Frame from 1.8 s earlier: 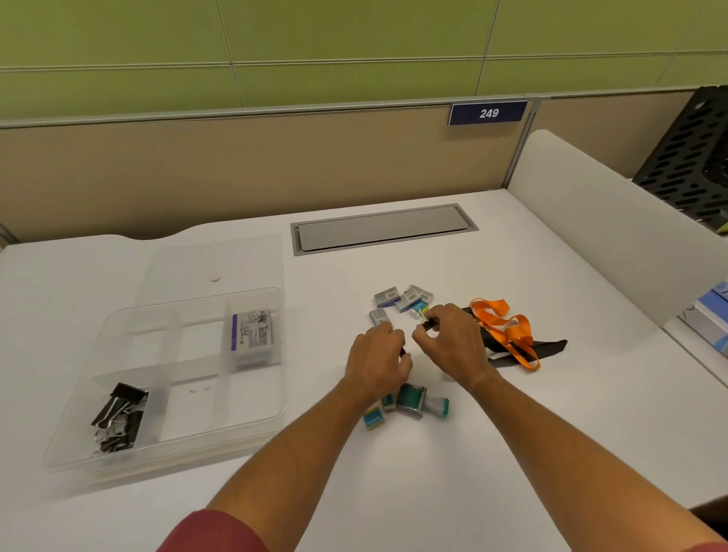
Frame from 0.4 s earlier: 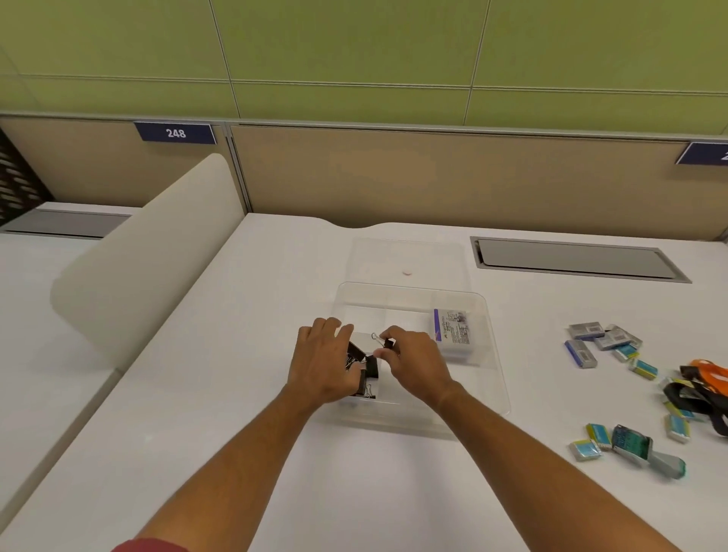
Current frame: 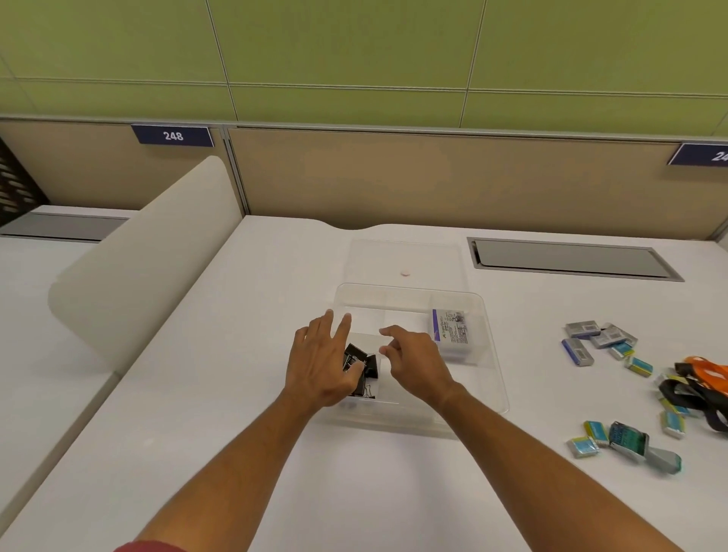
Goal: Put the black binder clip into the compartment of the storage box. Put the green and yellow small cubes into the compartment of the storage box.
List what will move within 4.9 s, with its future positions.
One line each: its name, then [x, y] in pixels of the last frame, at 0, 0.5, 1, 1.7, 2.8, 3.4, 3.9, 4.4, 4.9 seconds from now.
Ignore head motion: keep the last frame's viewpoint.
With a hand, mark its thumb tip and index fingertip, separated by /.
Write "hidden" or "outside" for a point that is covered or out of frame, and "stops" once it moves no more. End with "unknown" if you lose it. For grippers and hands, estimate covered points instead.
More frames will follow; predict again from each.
teal and grey stamp: [643, 448] [643, 448] [643, 448] [627, 440] [510, 365] [452, 365] [450, 372] [459, 385] [459, 385]
left hand: [362, 360]/[346, 314] [419, 364]/[403, 308] [511, 385]/[497, 324] [595, 427]/[583, 359] [481, 369]/[463, 312] [422, 357]/[402, 308] [423, 358]/[407, 313] [469, 366]/[457, 315] [563, 406]/[546, 349]
right hand: [386, 346]/[382, 329] [432, 367]/[451, 327] [521, 386]/[546, 346] [611, 442]/[634, 403] [494, 363]/[514, 353] [439, 365]/[458, 352] [436, 368]/[458, 352] [498, 366]/[511, 339] [577, 405]/[604, 371]

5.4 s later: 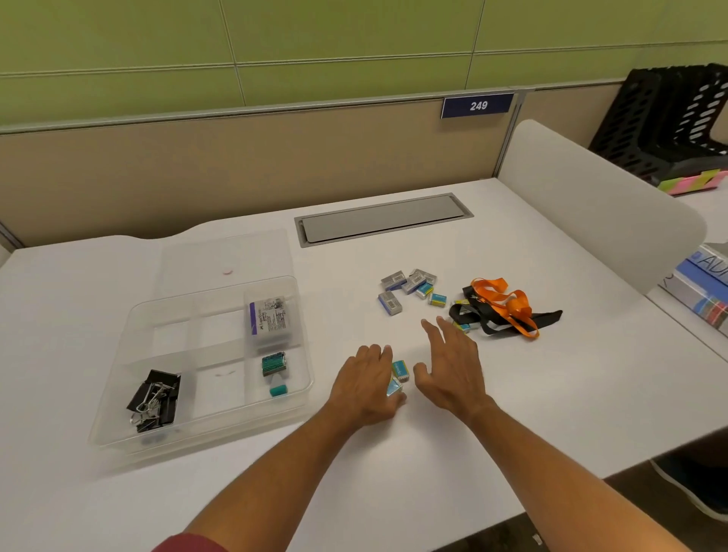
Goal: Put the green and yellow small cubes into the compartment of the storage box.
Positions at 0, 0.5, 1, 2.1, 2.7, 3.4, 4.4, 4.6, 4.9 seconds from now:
green and yellow small cube: [400, 370] [401, 368] [402, 369] hidden [393, 322] [401, 319] hidden hidden hidden
green and yellow small cube: [438, 299] [438, 299] [438, 299] [438, 299] [434, 298] [474, 284] [455, 294] [460, 293] [461, 289]
left hand: [406, 391]/[389, 344] [394, 363]/[383, 364] [413, 371]/[396, 362] [413, 320]/[408, 318] [411, 325]/[396, 310] [413, 318]/[404, 309] [420, 301]/[416, 289] [425, 298]/[417, 288] [431, 298]/[420, 289]
right hand: [415, 363]/[425, 320] [439, 351]/[444, 325] [445, 337]/[465, 324] [467, 306]/[466, 298] [430, 300]/[437, 289] [464, 275]/[467, 281] [447, 293]/[456, 294] [450, 292]/[460, 289] [456, 287]/[456, 275]

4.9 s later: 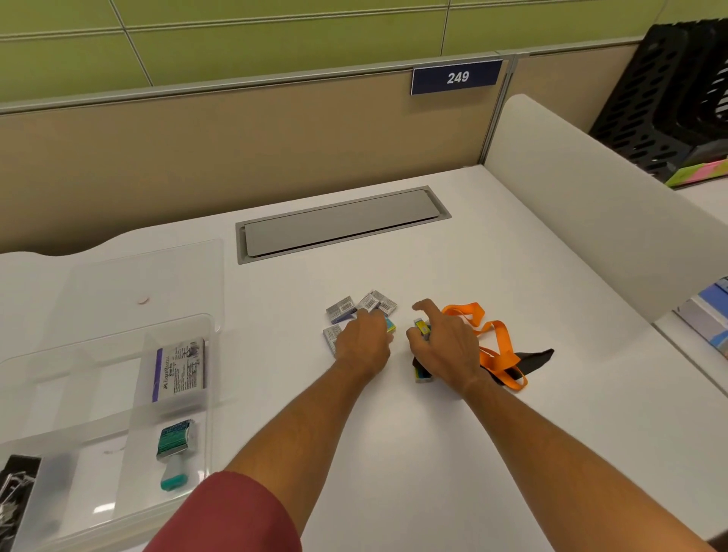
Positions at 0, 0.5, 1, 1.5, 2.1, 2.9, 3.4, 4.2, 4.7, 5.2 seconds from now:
green and yellow small cube: [422, 327] [407, 320] [299, 344] [165, 370] [101, 385] [118, 376] [95, 377] [27, 402] [30, 396] [21, 402]
green and yellow small cube: [389, 326] [363, 334] [257, 361] [112, 384] [41, 382] [68, 412] [66, 409] [18, 422] stops
left hand: [389, 332]/[377, 318] [366, 342]/[351, 328] [263, 368]/[256, 348] [109, 388]/[99, 368] [30, 391]/[23, 394] [73, 407]/[48, 388] [57, 410]/[53, 384] outside stops
right hand: [415, 324]/[418, 307] [395, 315]/[403, 309] [287, 339]/[294, 334] [140, 377]/[159, 364] [91, 380]/[101, 376] [103, 374]/[117, 365] [77, 375]/[89, 368] [4, 434]/[20, 399] [20, 411]/[22, 384] [34, 405]/[23, 373]

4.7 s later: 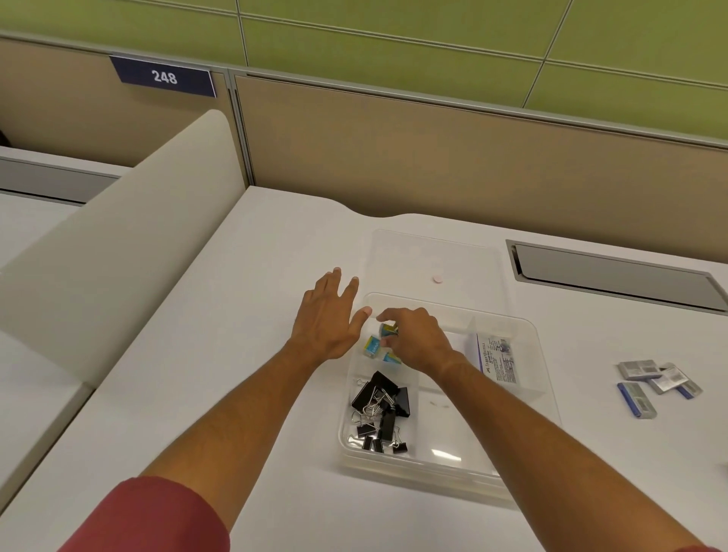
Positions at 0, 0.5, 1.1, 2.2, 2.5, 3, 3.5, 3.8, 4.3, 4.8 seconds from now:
green and yellow small cube: hidden hidden hidden hidden hidden outside outside outside [687, 456] [633, 429]
green and yellow small cube: hidden hidden hidden hidden hidden outside outside outside outside [698, 437]
left hand: [366, 306]/[351, 274] [366, 306]/[351, 274] [412, 332]/[401, 280] [673, 478]/[658, 404] [714, 515]/[694, 439] outside outside outside [727, 479]/[689, 439] [654, 446]/[639, 403]
right hand: [381, 339]/[378, 317] [395, 340]/[388, 310] [434, 351]/[454, 310] [679, 477]/[721, 444] [722, 498]/outside outside outside outside outside [684, 435]/[677, 413]

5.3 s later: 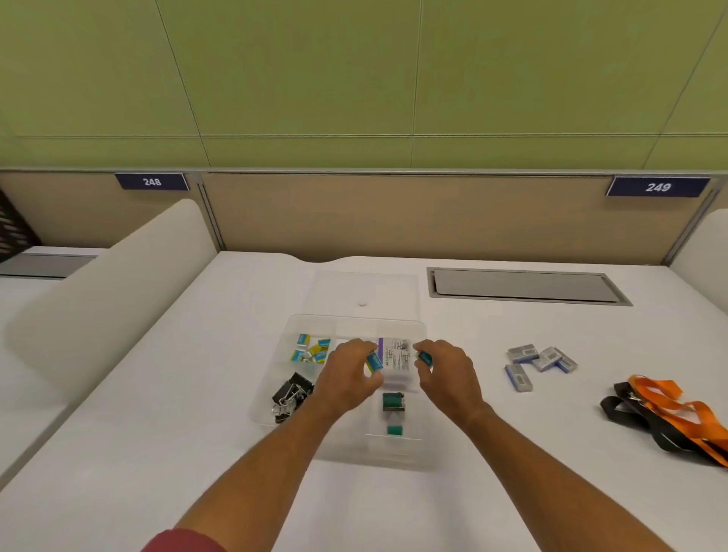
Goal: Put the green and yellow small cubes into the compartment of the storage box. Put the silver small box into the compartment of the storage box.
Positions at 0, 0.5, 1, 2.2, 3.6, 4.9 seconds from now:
green and yellow small cube: [373, 362] [308, 343] [322, 341] [313, 339] hidden hidden
green and yellow small cube: [424, 357] [368, 350] [358, 341] hidden hidden hidden
small silver box: [518, 378] [518, 378] [518, 378] [518, 378] [518, 378] [585, 380]
left hand: [381, 371]/[375, 346] [308, 351]/[309, 330] [317, 355]/[323, 335] [320, 347]/[309, 299] [492, 387]/[474, 333] [525, 364]/[527, 347]
right hand: [412, 360]/[415, 347] [362, 350]/[362, 337] [353, 343]/[355, 328] [335, 345]/[357, 313] [511, 384]/[535, 362] [579, 370]/[587, 374]

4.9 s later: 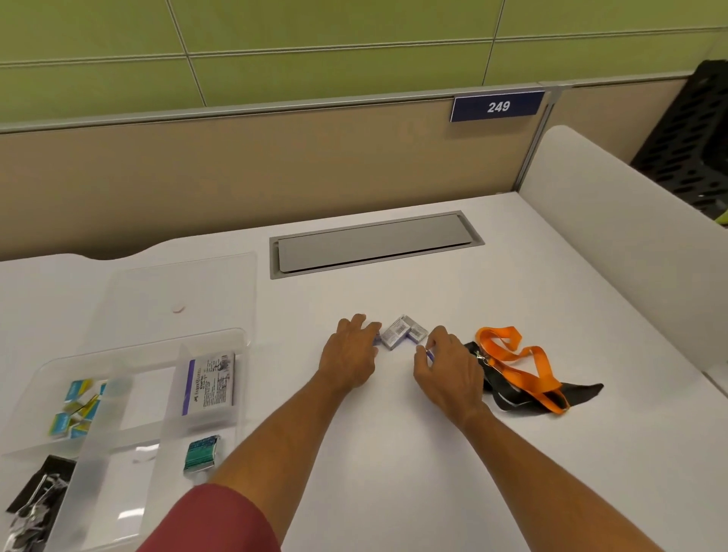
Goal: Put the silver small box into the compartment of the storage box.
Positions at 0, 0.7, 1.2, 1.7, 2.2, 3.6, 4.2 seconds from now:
small silver box: [394, 332] [394, 332] [404, 335] [378, 346] [301, 357] hidden [176, 390]
small silver box: [415, 330] [412, 326] [427, 328] [411, 328] [342, 342] [196, 368] [202, 374]
left hand: [373, 345]/[375, 323] [366, 338]/[364, 339] [402, 348]/[400, 317] [376, 345]/[371, 337] [297, 354]/[290, 354] [159, 382]/[161, 370] [182, 391]/[173, 371]
right hand: [422, 345]/[430, 348] [408, 336]/[415, 310] [419, 330]/[426, 312] [405, 328]/[411, 320] [332, 339]/[338, 342] [175, 375]/[196, 358] [179, 376]/[200, 360]

